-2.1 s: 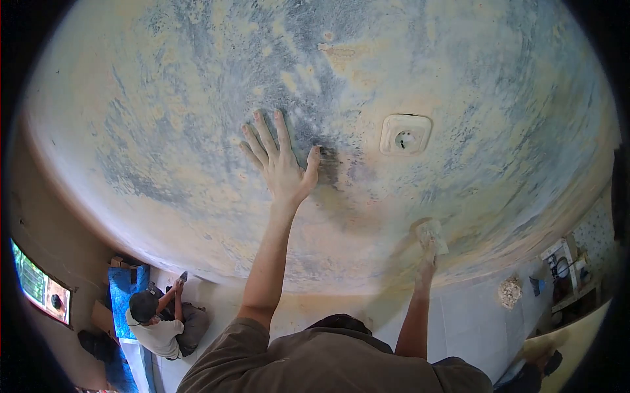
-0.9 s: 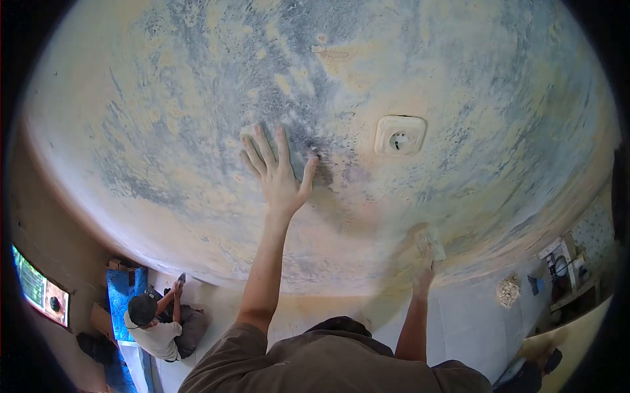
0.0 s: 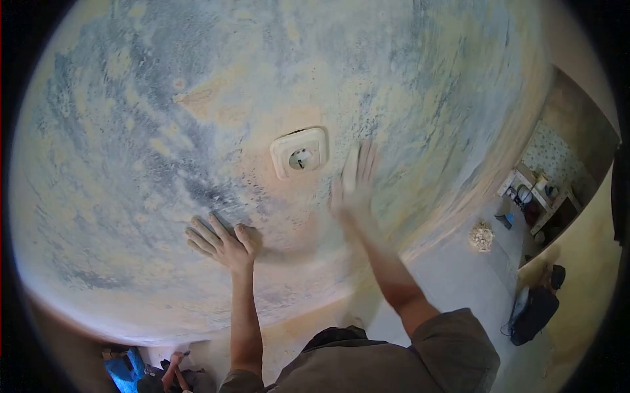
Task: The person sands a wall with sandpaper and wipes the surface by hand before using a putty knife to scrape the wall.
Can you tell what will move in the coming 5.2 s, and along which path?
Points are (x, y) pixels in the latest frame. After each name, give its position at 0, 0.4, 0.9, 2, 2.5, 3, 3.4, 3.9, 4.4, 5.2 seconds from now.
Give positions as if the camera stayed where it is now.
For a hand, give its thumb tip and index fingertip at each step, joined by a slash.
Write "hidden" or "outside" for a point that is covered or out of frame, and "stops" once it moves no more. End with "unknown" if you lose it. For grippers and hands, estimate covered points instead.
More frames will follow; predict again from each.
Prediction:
folded piece of sandpaper: (354, 167) (369, 118) (382, 3) (347, 183) (347, 83) (344, 12) (341, 183) (349, 180) (349, 81) (346, 181)
right hand: (338, 176)/(356, 146) (353, 132)/(372, 97) (358, 36)/outside (335, 190)/(338, 162) (332, 104)/(334, 64) (329, 40)/(314, 8) (335, 187)/(329, 162) (342, 188)/(335, 166) (342, 92)/(342, 61) (340, 182)/(335, 162)

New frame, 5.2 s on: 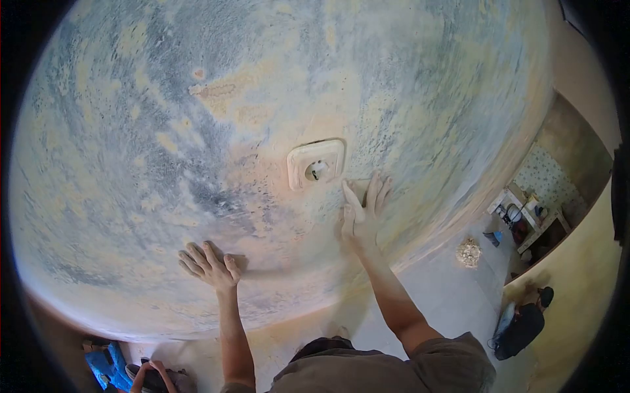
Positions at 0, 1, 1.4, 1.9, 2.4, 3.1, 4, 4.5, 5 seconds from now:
folded piece of sandpaper: (356, 196) (407, 36) (362, 253) (397, 338) (450, 378) outside outside (450, 371) (433, 351)
left hand: (227, 257)/(201, 242) (227, 255)/(201, 241) (234, 257)/(204, 241) (388, 334)/(388, 327) (442, 375)/(438, 372) outside outside (452, 361)/(456, 351) (424, 347)/(424, 345)
right hand: (350, 195)/(346, 174) (372, 52)/(379, 21) (354, 263)/(356, 244) (400, 337)/(395, 330) (459, 377)/(451, 371) outside outside (449, 373)/(449, 373) (438, 354)/(436, 351)

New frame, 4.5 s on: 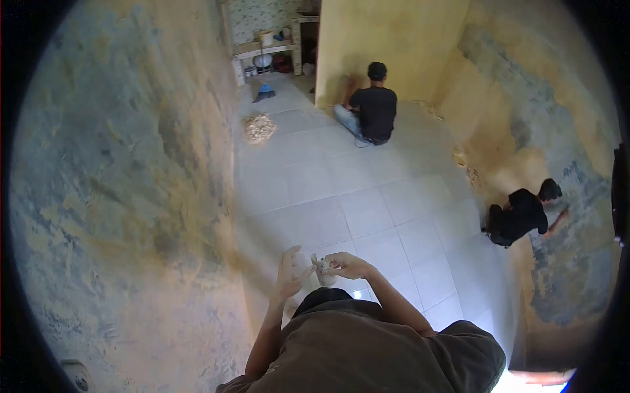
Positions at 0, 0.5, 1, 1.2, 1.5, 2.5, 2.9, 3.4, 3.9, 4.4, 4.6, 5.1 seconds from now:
folded piece of sandpaper: (325, 269) (290, 276) (284, 251) (292, 218) (304, 205) (256, 130) (238, 117) (226, 90) (212, 75) (174, 47) (187, 62) (191, 66)
left hand: (311, 266)/(303, 253) (278, 285)/(279, 279) (277, 252)/(271, 243) (282, 221)/(275, 213) (291, 209)/(286, 202) (249, 137)/(248, 142) (232, 121)/(232, 124) (225, 91)/(225, 93) (198, 74)/(195, 73) (170, 67)/(161, 62) (168, 71)/(160, 65) (166, 78)/(159, 72)
right hand: (325, 273)/(326, 270) (294, 277)/(290, 273) (292, 247)/(287, 248) (299, 216)/(292, 220) (308, 202)/(300, 205) (258, 121)/(251, 128) (244, 110)/(238, 115) (230, 85)/(224, 89) (212, 76)/(210, 74) (171, 52)/(174, 42) (180, 67)/(182, 61) (183, 68)/(185, 64)

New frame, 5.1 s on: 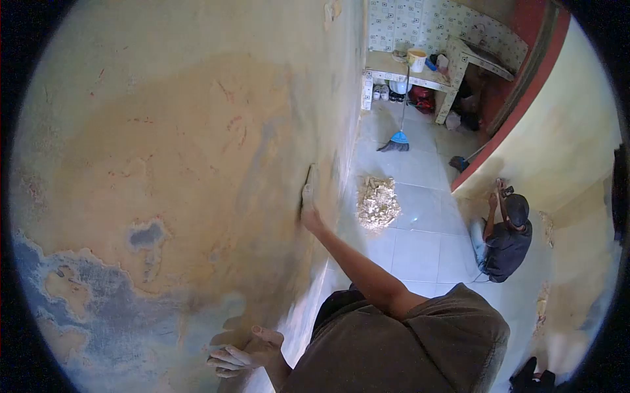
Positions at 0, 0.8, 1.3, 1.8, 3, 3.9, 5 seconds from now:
folded piece of sandpaper: (310, 183) (268, 157) (262, 122) (282, 132) (356, 263) (447, 288) (424, 290)
left hand: (246, 328)/(220, 344) (251, 328)/(223, 340) (253, 327)/(224, 340) (251, 330)/(225, 341) (245, 337)/(225, 354) (440, 293)/(434, 293) (419, 293)/(418, 294)
right hand: (289, 188)/(293, 165) (247, 192)/(258, 137) (243, 171)/(256, 110) (259, 152)/(277, 104) (355, 270)/(347, 256) (460, 278)/(447, 276) (437, 280)/(419, 273)

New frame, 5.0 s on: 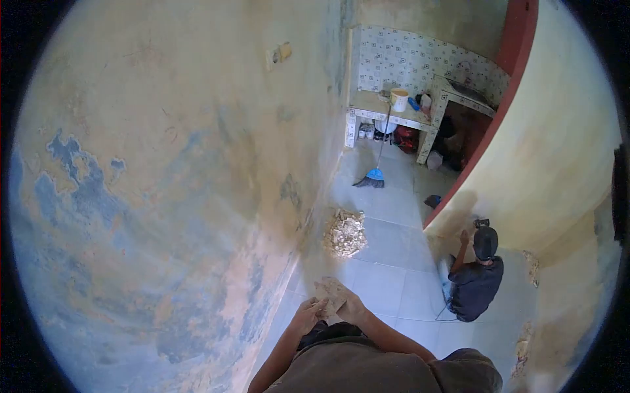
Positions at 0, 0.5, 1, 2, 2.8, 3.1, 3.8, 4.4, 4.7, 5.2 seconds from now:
folded piece of sandpaper: (329, 298) (303, 255) (317, 221) (300, 194) (156, 139) hidden (136, 136) (282, 320) stops
left hand: (324, 300)/(326, 302) (298, 261)/(298, 265) (312, 230)/(311, 237) (156, 233)/(129, 238) (146, 250)/(121, 249) (152, 262)/(132, 259) (153, 273)/(133, 270) (176, 251)/(153, 246) (168, 284)/(147, 283) (169, 297)/(150, 297)
right hand: (337, 287)/(323, 279) (308, 248)/(297, 244) (321, 211)/(310, 210) (308, 199)/(302, 197) (144, 154)/(140, 123) unknown

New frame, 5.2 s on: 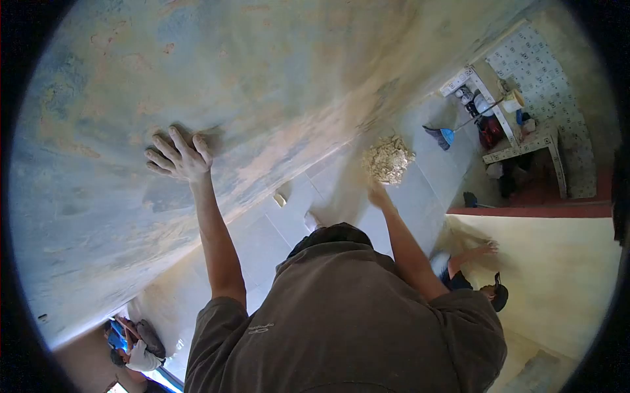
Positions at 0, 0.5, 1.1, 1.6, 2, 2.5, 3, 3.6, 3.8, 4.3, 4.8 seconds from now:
folded piece of sandpaper: (280, 199) (280, 199) (280, 199) (305, 217) (323, 270) (334, 319) (311, 306) (247, 244) (265, 213) (190, 54) (234, 215)
left hand: (196, 136)/(169, 126) (281, 218)/(277, 216) (278, 203)/(272, 214) (303, 218)/(299, 218) (325, 266)/(318, 263) (335, 311)/(325, 307) (306, 302)/(309, 292) (236, 257)/(234, 249) (199, 236)/(189, 225) (142, 236)/(116, 232) (209, 254)/(200, 237)
right hand: (366, 188)/(366, 171) (361, 300)/(362, 297) (320, 317)/(314, 319) (328, 295)/(327, 295) (319, 292)/(337, 275) (331, 329)/(341, 320) (317, 305)/(308, 294) (263, 240)/(260, 236) (265, 217)/(265, 204) (170, 89)/(176, 56) (239, 229)/(235, 215)

